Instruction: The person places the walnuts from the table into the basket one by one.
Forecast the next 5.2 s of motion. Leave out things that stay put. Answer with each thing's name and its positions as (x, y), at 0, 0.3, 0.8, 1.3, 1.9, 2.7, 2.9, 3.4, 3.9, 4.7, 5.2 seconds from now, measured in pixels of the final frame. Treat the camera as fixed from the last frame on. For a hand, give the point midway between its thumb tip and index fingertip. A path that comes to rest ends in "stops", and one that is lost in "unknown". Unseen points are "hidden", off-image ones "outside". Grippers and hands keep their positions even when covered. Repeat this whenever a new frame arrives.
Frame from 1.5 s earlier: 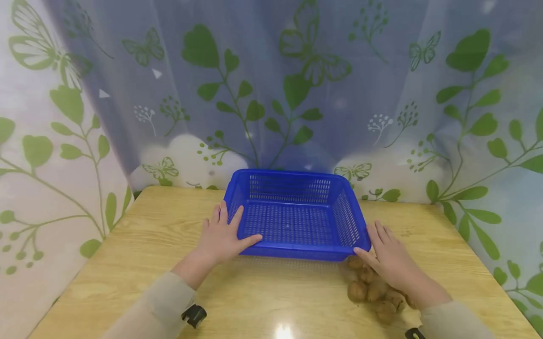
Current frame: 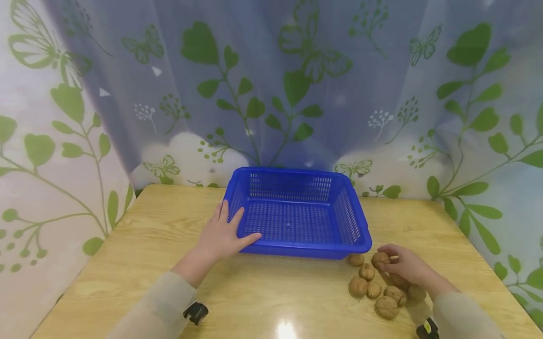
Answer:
brown oval walnut: (380, 261) (379, 260) (380, 254) (384, 250) (388, 242) (388, 229) (381, 226) (363, 215) (333, 204) (296, 186) (276, 186)
right hand: (373, 253) (372, 255) (372, 249) (376, 245) (381, 236) (383, 224) (377, 222) (357, 213) (330, 202) (295, 186) (277, 186)

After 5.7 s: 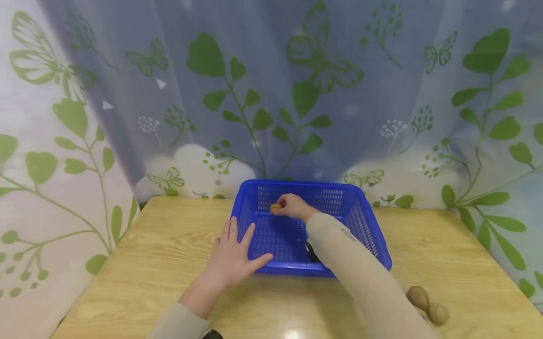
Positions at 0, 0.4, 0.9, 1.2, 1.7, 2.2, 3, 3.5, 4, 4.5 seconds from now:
brown oval walnut: (276, 208) (269, 215) (261, 215) stops
dark brown walnut: (417, 298) (417, 298) (417, 298) (417, 298) (417, 298) (417, 298) (417, 298) (417, 298) (418, 289) (421, 275)
right hand: (275, 208) (269, 212) (262, 211) (278, 201) (312, 198) (365, 218) (406, 261) (409, 281) (407, 277) (410, 267)

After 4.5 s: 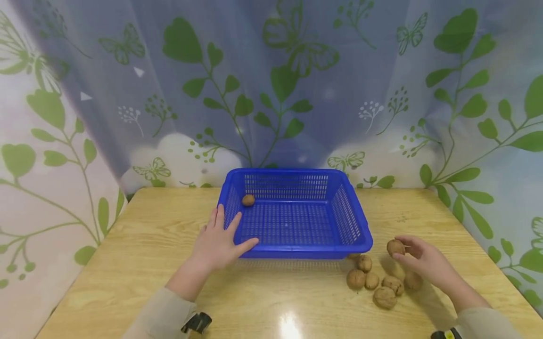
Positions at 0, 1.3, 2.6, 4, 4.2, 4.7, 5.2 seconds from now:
dark brown walnut: (395, 248) (395, 233) (347, 196) (280, 182) (275, 192) (268, 195) (260, 199)
right hand: (388, 243) (389, 227) (342, 193) (277, 181) (274, 191) (269, 192) (279, 183)

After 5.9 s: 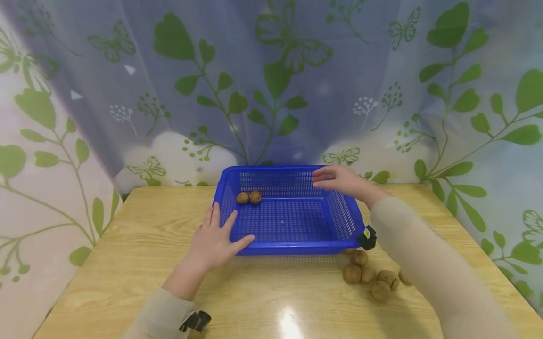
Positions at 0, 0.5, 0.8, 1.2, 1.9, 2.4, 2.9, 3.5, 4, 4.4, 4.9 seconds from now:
pale round walnut: (405, 277) (405, 277) (405, 277) (405, 277) (405, 277) (405, 277) (409, 277) (409, 273) (411, 258) (410, 243) (394, 228)
right hand: (311, 179) (339, 190) (354, 199) (372, 214) (394, 238) (405, 254) (402, 263) (402, 260) (402, 248) (402, 235) (389, 222)

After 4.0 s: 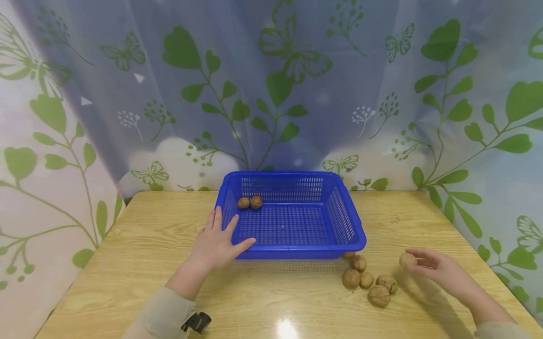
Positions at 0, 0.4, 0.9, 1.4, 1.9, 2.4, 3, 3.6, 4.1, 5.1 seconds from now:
pale round walnut: (408, 261) (407, 246) (392, 231) (369, 220) (347, 205) (322, 188) (294, 183) (278, 196) (270, 201) (270, 201)
right hand: (401, 252) (399, 239) (387, 226) (365, 214) (344, 203) (318, 185) (291, 183) (276, 196) (274, 191) (346, 200)

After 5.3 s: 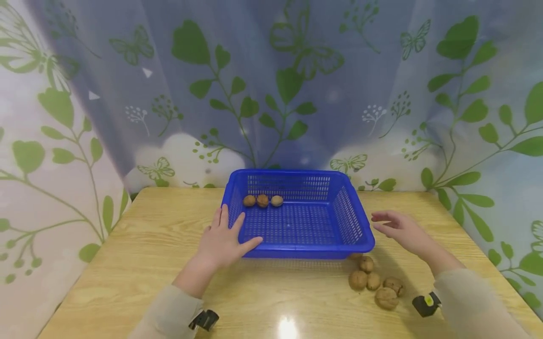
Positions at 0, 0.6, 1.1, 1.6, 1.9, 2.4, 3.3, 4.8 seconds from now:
small tan walnut: (366, 264) (366, 264) (367, 264) (368, 263) (374, 262) (389, 249) (390, 227) (318, 185)
right hand: (367, 218) (376, 253) (363, 254) (361, 257) (368, 253) (383, 242) (385, 219) (313, 183)

